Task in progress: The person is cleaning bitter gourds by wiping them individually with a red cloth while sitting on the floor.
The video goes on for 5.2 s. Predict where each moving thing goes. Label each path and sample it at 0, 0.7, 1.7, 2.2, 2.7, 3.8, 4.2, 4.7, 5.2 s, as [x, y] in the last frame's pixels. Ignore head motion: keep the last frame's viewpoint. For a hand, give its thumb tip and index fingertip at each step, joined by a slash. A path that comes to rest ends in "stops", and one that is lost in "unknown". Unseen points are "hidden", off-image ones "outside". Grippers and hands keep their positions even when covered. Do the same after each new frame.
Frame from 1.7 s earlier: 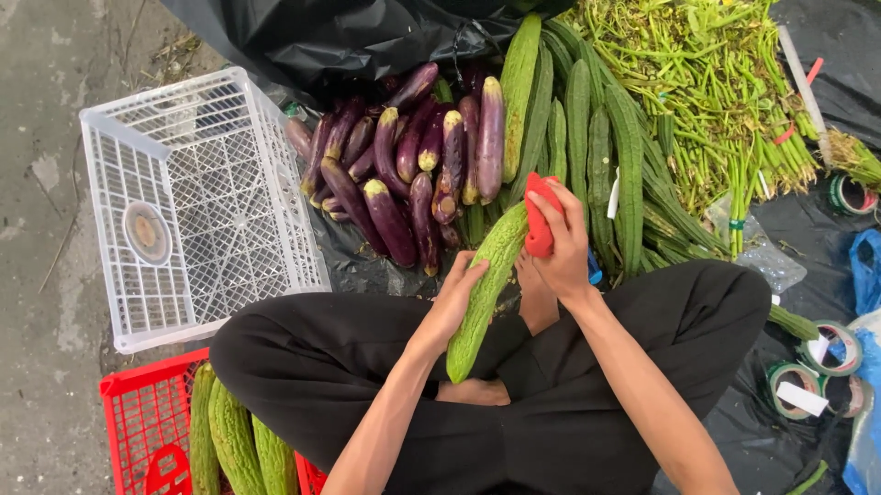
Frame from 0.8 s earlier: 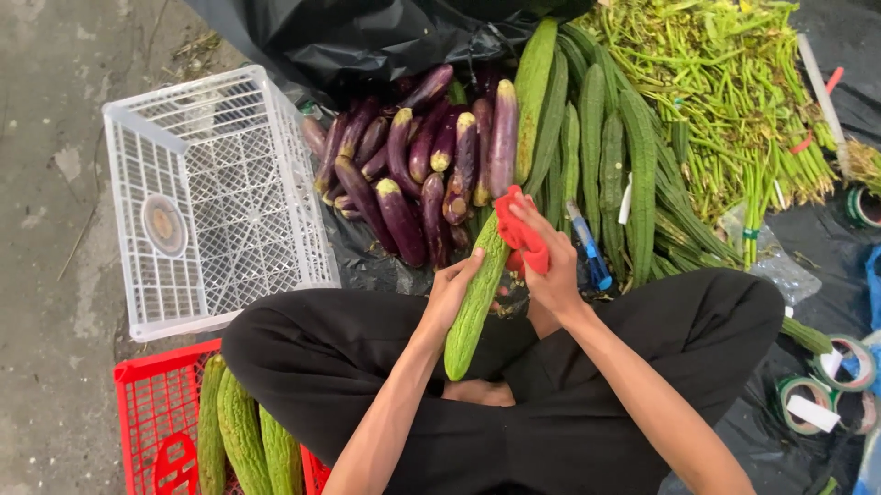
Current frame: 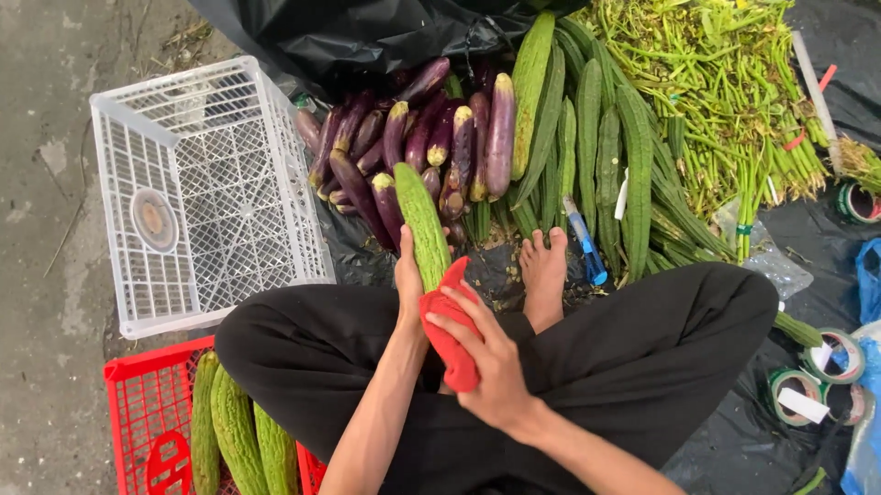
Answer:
light green bitter gourd: [429, 250] [464, 275] [425, 255] [455, 252] [490, 272] [421, 253] [447, 247] [478, 267] [498, 278]
red cloth: [452, 326] [491, 217] [454, 345] [462, 327] [526, 233] [440, 325] [463, 306] [500, 260] [513, 170]
left hand: [405, 231]/[438, 227] [457, 245]/[460, 225] [414, 237]/[408, 220] [433, 241]/[478, 227] [485, 262]/[486, 224] [390, 234]/[408, 203] [421, 240]/[435, 209] [464, 251]/[472, 221] [481, 262]/[490, 235]
right hand: [443, 365]/[430, 317] [479, 207]/[472, 189] [439, 380]/[432, 335] [449, 346]/[438, 314] [530, 210]/[508, 195] [433, 354]/[423, 314] [460, 299]/[451, 270] [501, 237]/[486, 219] [506, 170]/[519, 156]

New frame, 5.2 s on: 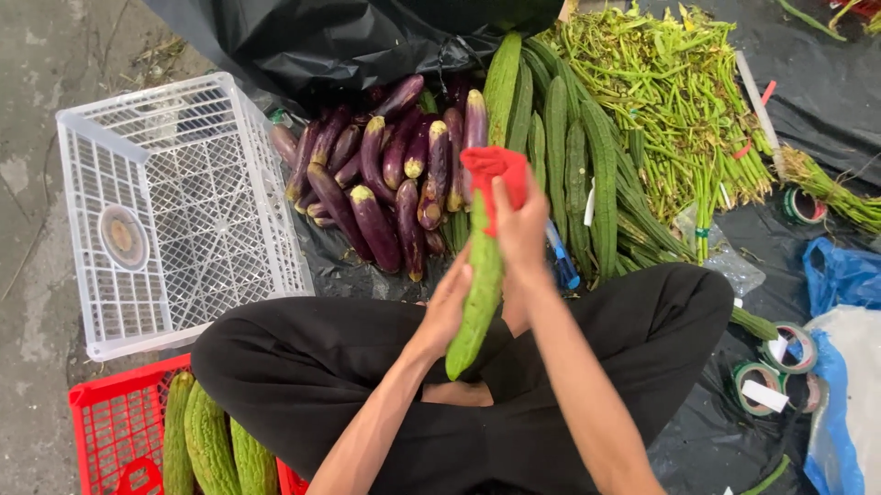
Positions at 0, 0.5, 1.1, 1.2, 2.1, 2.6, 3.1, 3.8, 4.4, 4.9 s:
light green bitter gourd: [483, 282] [405, 260] [416, 252] [418, 250] [447, 257] [497, 285] [489, 312] [448, 275] [411, 255] [437, 259]
red cloth: [496, 176] [440, 315] [462, 341] [464, 338] [462, 322] [510, 191] [530, 241] [525, 232] [490, 260] [498, 249]
left hand: [466, 267]/[474, 240] [374, 236]/[399, 208] [391, 234]/[413, 204] [393, 233]/[414, 203] [427, 252]/[454, 227] [491, 289]/[500, 264] [488, 290]/[518, 301] [475, 270]/[468, 267] [460, 258]/[427, 239] [459, 256]/[447, 238]
right hand: [489, 177]/[501, 162] [433, 325]/[431, 285] [444, 334]/[455, 314] [447, 334]/[458, 313] [449, 326]/[458, 287] [494, 187]/[508, 173] [561, 226]/[527, 216] [591, 213]/[552, 206] [527, 243]/[533, 187] [502, 242]/[510, 245]

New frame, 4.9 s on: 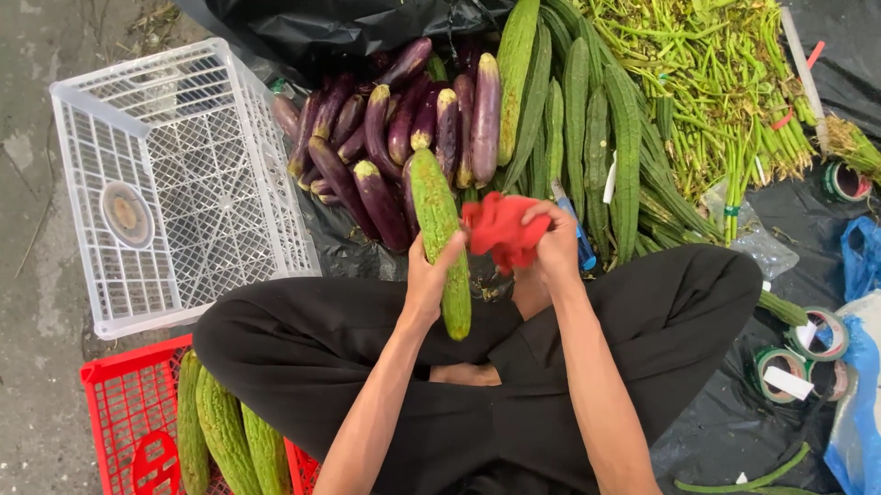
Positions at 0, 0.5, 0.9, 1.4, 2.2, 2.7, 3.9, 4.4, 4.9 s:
light green bitter gourd: [440, 241] [467, 255] [461, 244] [434, 231] [455, 260] [417, 237] [469, 285] [476, 289] [488, 284]
red cloth: [504, 228] [506, 222] [525, 198] [442, 266] [454, 211] [438, 263] [530, 200] [531, 203] [542, 202]
left hand: [464, 237]/[451, 218] [462, 222]/[464, 228] [440, 209]/[464, 212] [411, 207]/[445, 212] [434, 228]/[437, 200] [384, 216]/[416, 203] [463, 233]/[498, 266] [480, 241]/[500, 270] [511, 281]/[508, 278]
right hand: [508, 221]/[516, 225] [552, 223]/[530, 170] [527, 198]/[542, 187] [433, 293]/[429, 265] [445, 204]/[469, 189] [434, 265]/[430, 231] [560, 210]/[495, 198] [537, 186]/[521, 200] [540, 179]/[526, 198]

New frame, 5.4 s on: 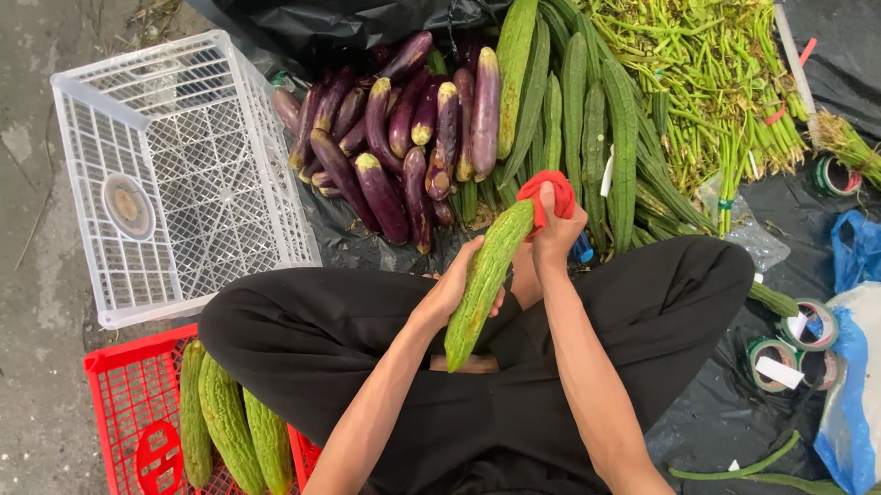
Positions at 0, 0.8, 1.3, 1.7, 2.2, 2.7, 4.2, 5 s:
light green bitter gourd: [485, 282] [485, 276] [484, 287] [476, 279] [389, 218] [428, 231] [457, 230] [481, 270]
red cloth: [546, 197] [547, 175] [529, 199] [507, 191] [450, 287] [500, 238] [493, 218] [520, 196]
left hand: [482, 236]/[505, 268] [486, 226]/[484, 262] [483, 225]/[503, 283] [463, 222]/[495, 261] [349, 210]/[406, 212] [401, 261]/[432, 217] [475, 244]/[462, 203] [492, 293]/[473, 249]
right hand: [541, 174]/[532, 190] [558, 177]/[547, 167] [550, 189]/[529, 195] [515, 225]/[498, 188] [449, 317]/[436, 285] [517, 200]/[511, 199] [504, 209]/[517, 203] [535, 179]/[535, 185]

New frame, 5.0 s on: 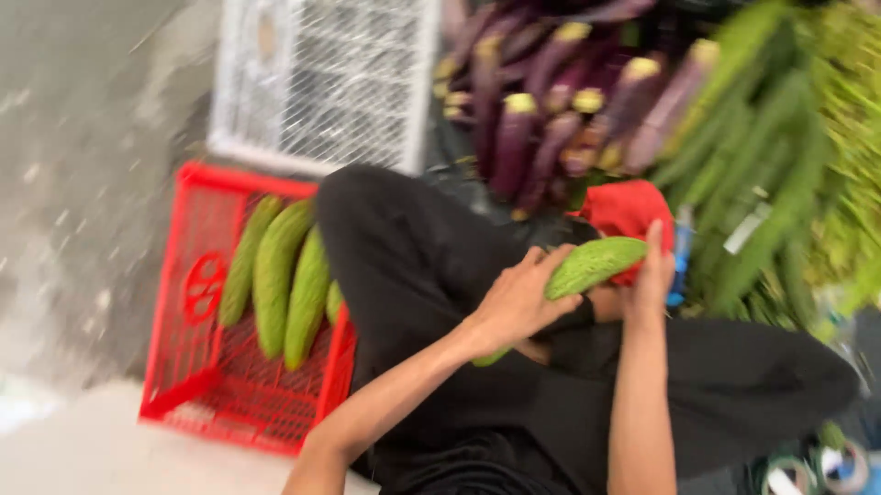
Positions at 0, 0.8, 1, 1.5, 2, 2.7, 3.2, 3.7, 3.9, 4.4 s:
light green bitter gourd: [567, 275] [251, 259] [272, 261] [322, 333] stops
light green bitter gourd: [730, 69] [730, 69] [730, 69] [730, 69] [730, 69] [730, 69] [695, 98] [714, 182] [599, 160] [560, 185]
red cloth: [628, 220] [446, 212] [416, 221] [470, 242] [608, 256] [647, 201] [637, 203] [643, 300] [565, 302] [623, 253]
left hand: [577, 304]/[573, 252] [280, 273]/[224, 236] [296, 267]/[254, 244] [288, 237]/[284, 214] [596, 218]/[598, 209] [547, 241]/[549, 234] [544, 241]/[546, 231] [578, 211]/[591, 215] [551, 166]/[576, 180] [573, 240]/[559, 201]
right hand: [658, 210]/[646, 216] [455, 235]/[468, 229] [419, 250]/[428, 249] [475, 261]/[484, 256] [616, 248]/[640, 227] [621, 190]/[671, 127] [630, 179]/[666, 156] [706, 269]/[690, 279] [563, 278]/[581, 255] [688, 227]/[670, 207]

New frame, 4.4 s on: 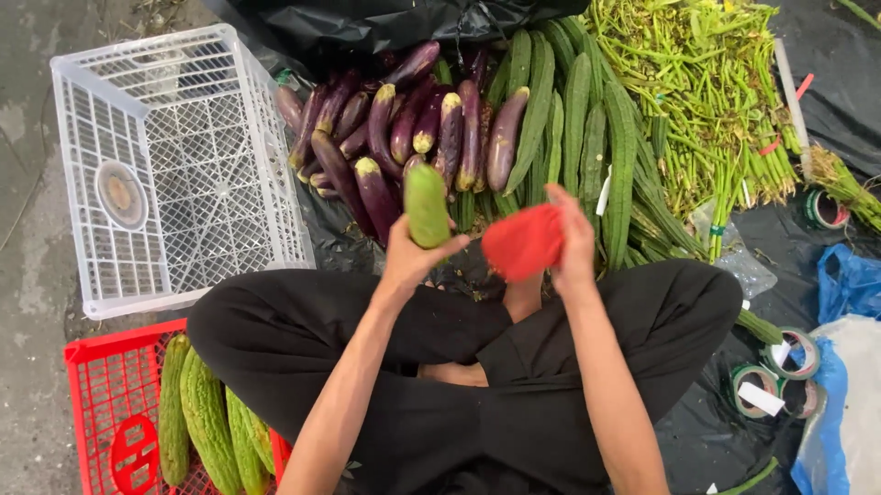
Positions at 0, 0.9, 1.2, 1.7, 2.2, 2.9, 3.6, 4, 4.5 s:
light green bitter gourd: [427, 209] [478, 246] [478, 248] [462, 254] [449, 240] [431, 221] [381, 237] [379, 261] [379, 261]
red cloth: [524, 242] [486, 219] [485, 222] [455, 228] [469, 225] [531, 202] [481, 232] [480, 234] [479, 225]
left hand: [470, 249]/[446, 218] [487, 278]/[482, 241] [475, 278]/[474, 250] [488, 287]/[479, 236] [493, 283]/[485, 236] [468, 243]/[447, 224] [425, 204]/[440, 221] [462, 232]/[454, 219] [459, 231]/[435, 191]
right hand: [564, 200]/[548, 187] [497, 274]/[505, 220] [493, 274]/[499, 229] [494, 279]/[464, 197] [438, 258]/[447, 237] [559, 192]/[553, 203] [517, 228]/[511, 206] [518, 223]/[495, 216] [501, 233]/[510, 220]

